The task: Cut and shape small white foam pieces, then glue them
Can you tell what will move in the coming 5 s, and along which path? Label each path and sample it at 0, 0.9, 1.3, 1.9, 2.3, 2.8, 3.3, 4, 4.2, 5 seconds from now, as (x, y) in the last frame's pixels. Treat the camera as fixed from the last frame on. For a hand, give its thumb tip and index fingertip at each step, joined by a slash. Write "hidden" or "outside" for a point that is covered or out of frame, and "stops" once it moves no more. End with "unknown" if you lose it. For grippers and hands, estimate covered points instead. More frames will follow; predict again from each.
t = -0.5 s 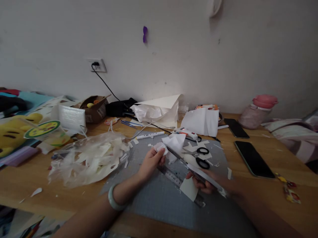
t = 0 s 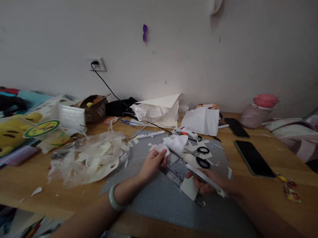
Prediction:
left hand: (168, 149)/(164, 158) (168, 150)/(165, 153) (168, 147)/(166, 153) (168, 147)/(167, 152) (166, 148)/(164, 154) (166, 151)/(162, 158) (164, 146)/(166, 153) (165, 145)/(166, 153) (167, 147)/(165, 155) (167, 148)/(166, 156)
right hand: (199, 192)/(187, 182) (204, 180)/(191, 181) unknown

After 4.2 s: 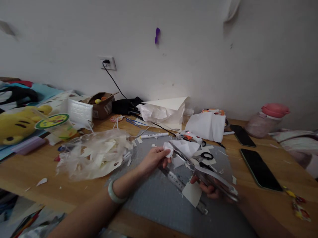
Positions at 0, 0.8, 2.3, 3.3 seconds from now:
left hand: (172, 149)/(169, 157) (173, 150)/(170, 159) (172, 154)/(165, 163) (174, 154)/(171, 161)
right hand: (214, 180)/(197, 187) (212, 181)/(198, 187) (205, 189)/(193, 187) unknown

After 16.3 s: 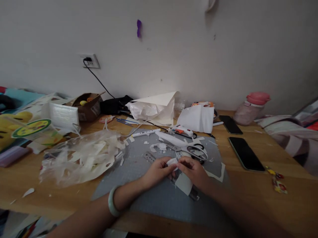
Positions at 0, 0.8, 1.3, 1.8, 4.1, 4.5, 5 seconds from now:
large silver scissors: (180, 154) (180, 154) (180, 154) (180, 154) (189, 159) (187, 160) (184, 161)
small white foam piece: (173, 163) (174, 166) (175, 166) (169, 160) (162, 148) (160, 147) (157, 146)
left hand: (180, 165)/(175, 170) (180, 167)/(176, 172) (180, 168)/(177, 173) (175, 160)/(171, 165) (167, 148)/(167, 151) (164, 147)/(164, 151) (161, 145)/(161, 149)
right hand: (177, 163)/(177, 167) (184, 160)/(184, 163) (181, 164)/(181, 169) (193, 147)/(186, 143) (200, 172)/(178, 166) (191, 166)/(178, 168) unknown

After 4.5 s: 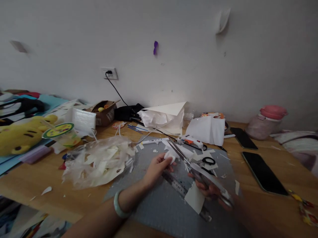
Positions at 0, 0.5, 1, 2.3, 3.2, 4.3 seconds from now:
large silver scissors: (201, 174) (199, 174) (198, 175) (196, 178) (196, 177) (199, 174)

